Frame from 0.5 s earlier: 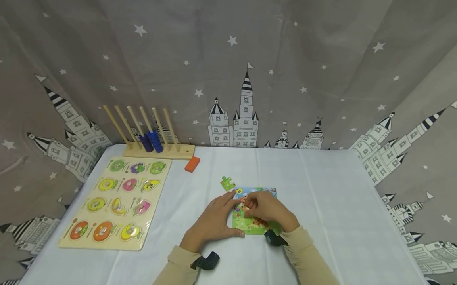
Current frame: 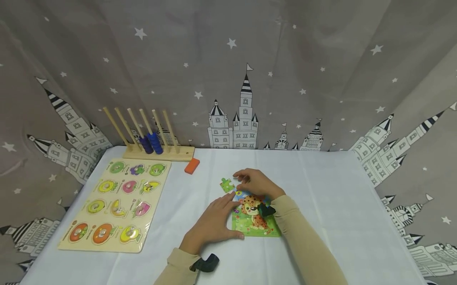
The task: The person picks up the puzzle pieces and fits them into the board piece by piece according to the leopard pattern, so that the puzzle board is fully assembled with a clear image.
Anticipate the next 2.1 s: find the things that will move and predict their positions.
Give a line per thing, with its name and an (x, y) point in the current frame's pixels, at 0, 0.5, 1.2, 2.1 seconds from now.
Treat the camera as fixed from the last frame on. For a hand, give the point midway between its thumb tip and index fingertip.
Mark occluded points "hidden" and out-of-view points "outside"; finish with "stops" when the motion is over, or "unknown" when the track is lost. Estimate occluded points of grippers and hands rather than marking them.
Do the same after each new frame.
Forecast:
green jigsaw puzzle piece: (227, 185) (228, 184) (237, 184) (244, 224)
right hand: (226, 182) (222, 182) (231, 181) (237, 217)

